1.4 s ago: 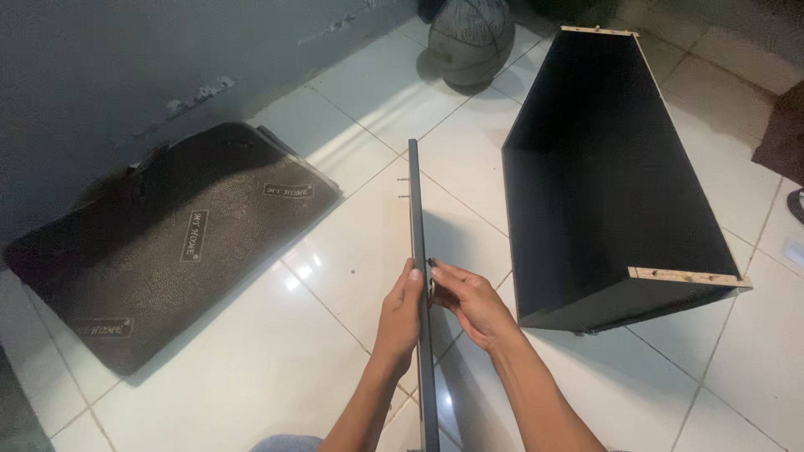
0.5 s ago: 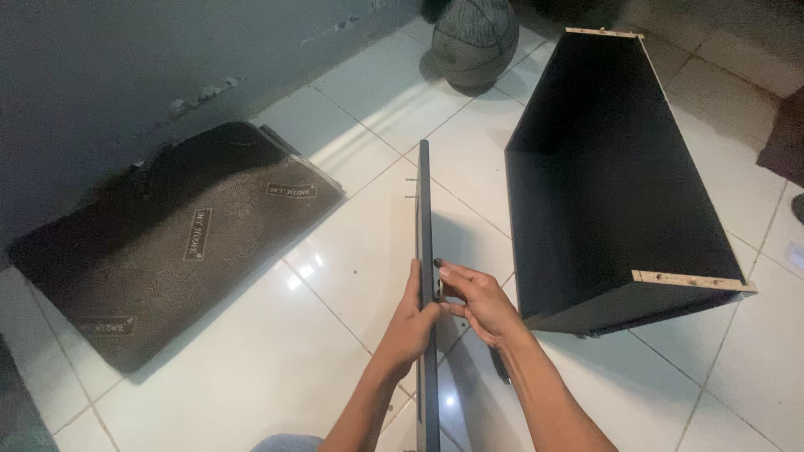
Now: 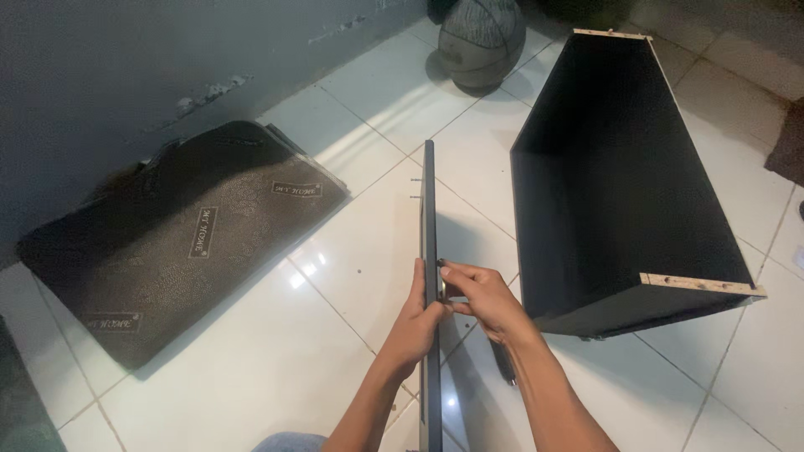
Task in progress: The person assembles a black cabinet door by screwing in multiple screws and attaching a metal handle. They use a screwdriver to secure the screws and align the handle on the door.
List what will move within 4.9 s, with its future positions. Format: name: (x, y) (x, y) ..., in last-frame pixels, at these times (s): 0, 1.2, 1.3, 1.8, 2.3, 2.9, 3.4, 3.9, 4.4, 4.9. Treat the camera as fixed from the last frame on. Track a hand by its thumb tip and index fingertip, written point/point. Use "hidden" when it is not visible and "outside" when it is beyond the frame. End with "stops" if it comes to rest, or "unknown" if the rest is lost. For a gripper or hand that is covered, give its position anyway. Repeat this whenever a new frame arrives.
left hand: (443, 308)/(418, 260) (408, 288)/(398, 267) (405, 290)/(400, 268) (417, 308)/(400, 277) (417, 307)/(423, 297) (420, 307)/(420, 299) (420, 303)/(424, 303) (428, 298)/(430, 305) (440, 286)/(410, 265) (437, 288)/(423, 266)
right hand: (444, 270)/(437, 267) (442, 277)/(432, 275) (437, 281)/(431, 275) (436, 279)/(432, 274) (437, 280)/(428, 277) (446, 278)/(442, 271) (448, 280)/(439, 277) (450, 284)/(441, 277) stops

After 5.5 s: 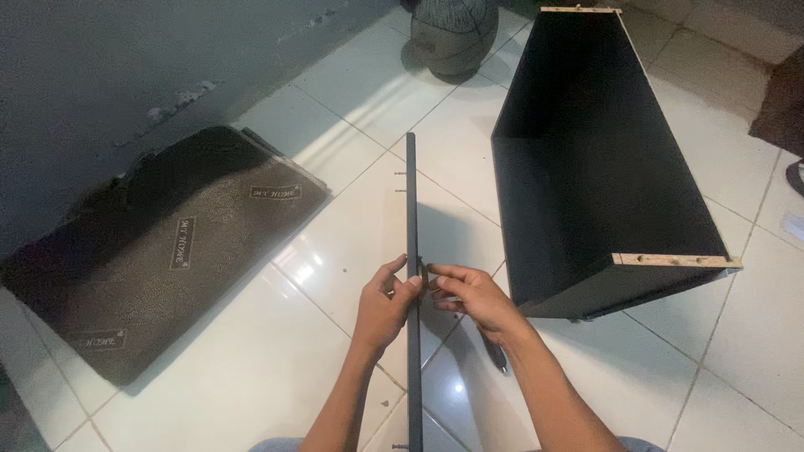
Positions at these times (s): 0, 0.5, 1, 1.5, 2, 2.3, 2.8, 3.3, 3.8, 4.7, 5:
right hand: (442, 280)/(427, 270) (459, 320)/(457, 315) (456, 309)/(455, 300) (443, 260)/(439, 257) (435, 257)/(430, 254) (434, 256)/(427, 253) (431, 253)/(425, 255) (432, 255)/(424, 255) (430, 257)/(425, 260) (434, 245)/(424, 261) (442, 241)/(426, 260)

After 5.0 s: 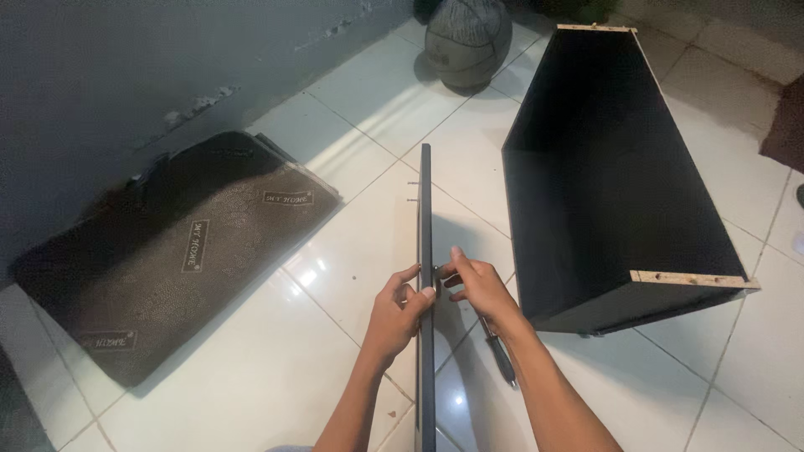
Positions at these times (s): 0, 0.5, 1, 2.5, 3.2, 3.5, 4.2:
right hand: (455, 250)/(437, 269) (465, 247)/(439, 269) (466, 246)/(438, 269) (443, 265)/(436, 269) stops

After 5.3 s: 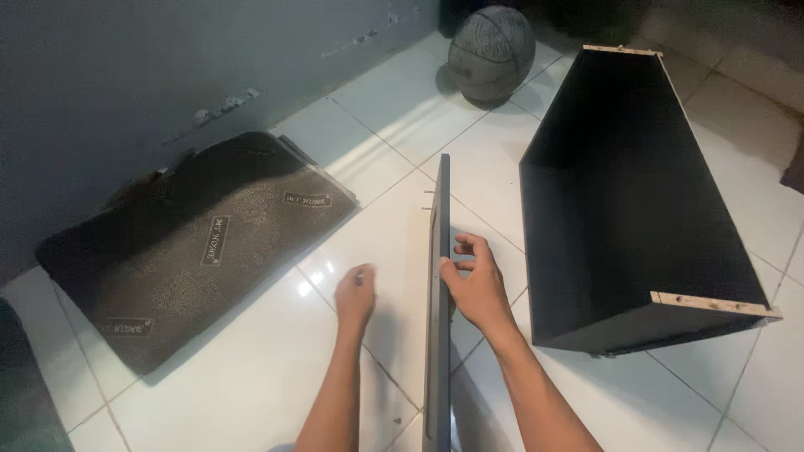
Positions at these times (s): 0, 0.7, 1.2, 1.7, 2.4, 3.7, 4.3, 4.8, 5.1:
black cabinet door panel: (438, 305) (437, 298) (438, 312) (437, 319) (439, 328) stops
small screw: hidden hidden (432, 262) (454, 280) (456, 321) hidden hidden hidden hidden
left hand: (371, 269)/(369, 268) (383, 259)/(384, 261) (429, 260)/(438, 263) (450, 328)/(427, 293) (442, 323)/(431, 313) stops
right hand: (442, 261)/(459, 239) (441, 260)/(444, 242) (438, 271)/(438, 256) (459, 275)/(458, 268) (461, 327)/(460, 313) (455, 326)/(457, 317) stops

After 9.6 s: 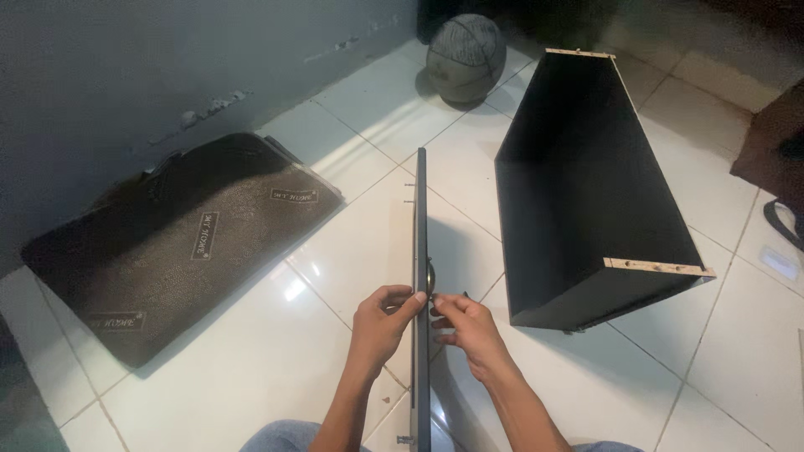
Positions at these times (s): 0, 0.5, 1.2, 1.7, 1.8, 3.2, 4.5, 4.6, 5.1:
black cabinet door panel: (421, 300) (422, 300) (428, 301) (446, 301) (448, 297) (385, 266) (388, 174) (394, 188) (405, 249)
curved metal handle: (431, 277) (432, 279) (446, 279) hidden hidden hidden hidden (396, 219) hidden
left hand: (420, 296)/(410, 292) (422, 297)/(411, 294) (403, 293)/(416, 295) (384, 298)/(380, 300) (377, 296)/(372, 299) (442, 330)/(435, 295) (443, 211)/(378, 169) (444, 231)/(363, 190) (421, 258)/(383, 220)
right hand: (441, 302)/(432, 303) (436, 299)/(431, 301) (426, 313)/(440, 288) (479, 296)/(471, 275) (482, 295)/(473, 278) (449, 281)/(430, 281) (417, 285)/(428, 280) (416, 285)/(431, 286) (439, 310)/(432, 287)

